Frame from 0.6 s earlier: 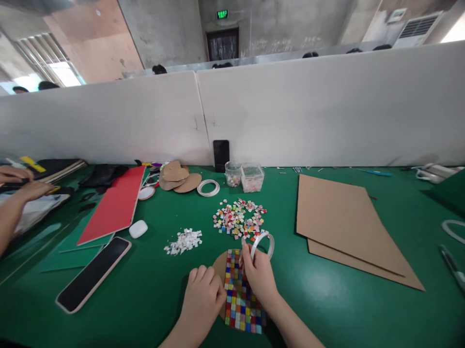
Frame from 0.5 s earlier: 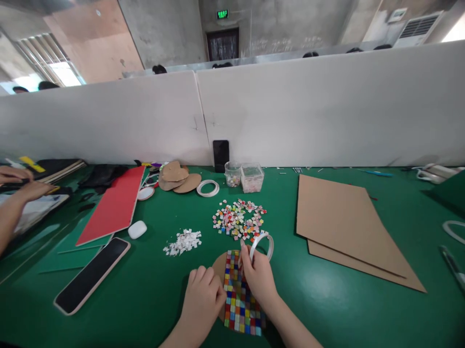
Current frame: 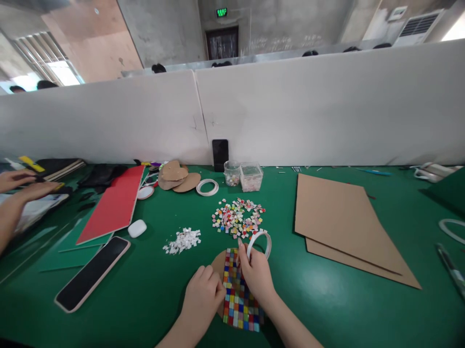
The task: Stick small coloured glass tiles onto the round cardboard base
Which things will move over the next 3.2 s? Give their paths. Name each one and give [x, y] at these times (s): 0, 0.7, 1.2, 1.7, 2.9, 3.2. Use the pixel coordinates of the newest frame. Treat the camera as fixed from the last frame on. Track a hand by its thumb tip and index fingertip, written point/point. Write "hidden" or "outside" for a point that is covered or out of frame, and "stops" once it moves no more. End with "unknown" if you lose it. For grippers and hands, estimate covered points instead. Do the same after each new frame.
white tape roll: [259, 245] [278, 243] [280, 240] [276, 241] [268, 240] [269, 240]
left hand: [212, 281]/[215, 291] [212, 275]/[215, 283] [215, 272]/[216, 282] [216, 255]/[217, 263] [219, 243]/[221, 249] [221, 242]/[221, 248]
right hand: [239, 245]/[242, 264] [259, 236]/[253, 253] [266, 231]/[260, 249] [260, 233]/[256, 251] [249, 235]/[248, 254] [250, 235]/[249, 254]

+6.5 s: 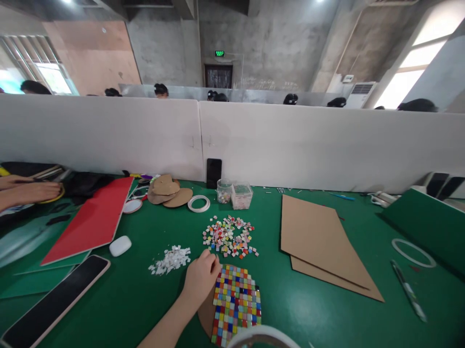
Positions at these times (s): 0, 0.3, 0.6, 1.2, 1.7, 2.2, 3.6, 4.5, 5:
white tape roll: hidden hidden [305, 267] [259, 250] stops
left hand: [215, 258]/[213, 272] [215, 258]/[213, 272] [218, 254]/[213, 264] [225, 245]/[224, 246] [220, 242]/[223, 248] [219, 243]/[220, 245] [216, 234]/[220, 237] [56, 328]/[58, 297] [57, 326]/[47, 305]

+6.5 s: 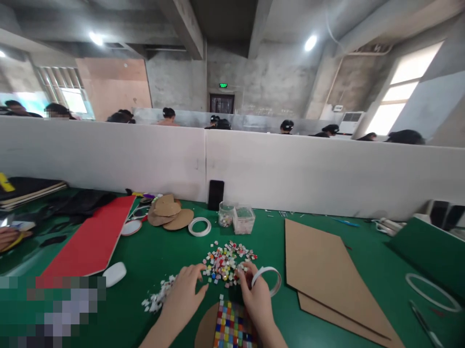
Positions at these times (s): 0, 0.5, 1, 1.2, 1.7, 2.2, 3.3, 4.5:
white tape roll: [267, 281] [274, 277] [265, 269] [264, 269] [278, 267] [278, 267] [275, 267] [273, 266]
left hand: [202, 283]/[205, 272] [198, 262]/[200, 262] [203, 265]/[208, 261] [202, 260]/[205, 258] [215, 250]/[214, 249] [216, 252]/[215, 253] [216, 240]/[214, 245] [210, 242]/[207, 244]
right hand: [240, 271]/[240, 268] [252, 267]/[249, 269] [252, 266]/[249, 269] [253, 266]/[250, 269] [268, 260]/[262, 265] [268, 260]/[261, 265] [265, 260]/[259, 266] [262, 259]/[257, 267]

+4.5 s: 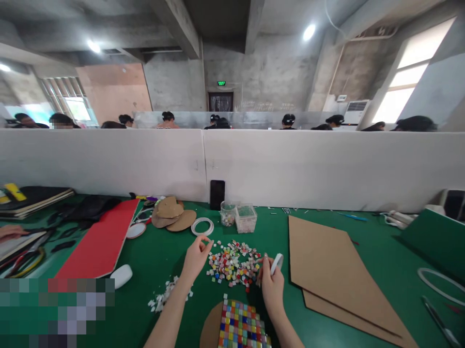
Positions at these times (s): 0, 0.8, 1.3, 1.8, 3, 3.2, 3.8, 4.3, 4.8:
left hand: [213, 242]/[210, 244] [210, 261]/[214, 257] [208, 262]/[208, 264] [205, 258]/[206, 267] [107, 342]/[78, 325] outside [89, 345]/[60, 326] [91, 336]/[74, 317] [100, 335]/[87, 313]
right hand: [265, 257]/[261, 265] [260, 256]/[256, 259] [266, 257]/[261, 260] [265, 259]/[261, 261] [263, 266]/[255, 264] [262, 266]/[255, 264] [262, 267]/[257, 271] [261, 267]/[255, 270] [257, 267]/[254, 260]

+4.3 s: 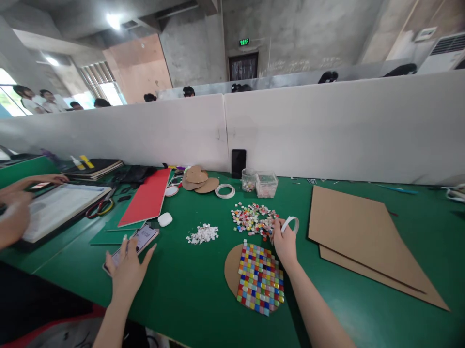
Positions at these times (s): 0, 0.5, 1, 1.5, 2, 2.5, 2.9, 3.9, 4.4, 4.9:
white tape roll: [290, 225] [287, 224] [281, 223] [287, 220] [288, 219] [290, 220] [290, 219] [273, 220] [260, 227] [262, 223]
left hand: [150, 249]/[137, 237] [155, 246]/[145, 234] [237, 232]/[238, 226] [249, 226]/[248, 221] [245, 228]/[246, 227] [240, 221]/[243, 219] [245, 226]/[247, 225] [246, 223]/[244, 229] [246, 220]/[249, 226] [249, 223]/[252, 230]
right hand: [276, 220]/[271, 224] [273, 221]/[270, 217] [268, 221]/[268, 216] [272, 217]/[269, 219] [277, 216]/[274, 218] [277, 216]/[275, 220] [277, 215]/[274, 220] [262, 223]/[261, 232] [249, 229]/[253, 238] [253, 227]/[257, 239]

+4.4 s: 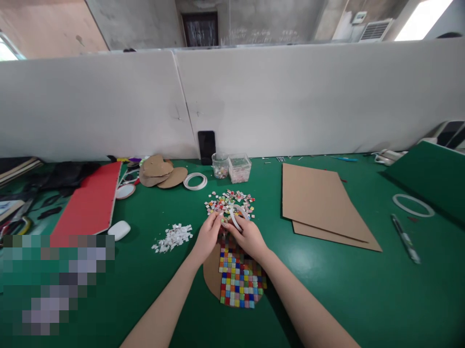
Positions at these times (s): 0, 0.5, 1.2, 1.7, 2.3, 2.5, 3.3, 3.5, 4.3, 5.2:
white tape roll: [237, 219] [238, 215] [245, 213] [248, 214] [267, 208] [261, 214] [254, 215] [253, 215] [237, 219] [243, 217]
right hand: [226, 225]/[231, 232] [229, 221]/[236, 233] [236, 214]/[243, 225] [237, 217]/[237, 221] [260, 202]/[261, 219] [269, 201]/[263, 213] [233, 220]/[235, 223] [230, 222]/[236, 227] [229, 224]/[234, 231] [231, 220]/[236, 231]

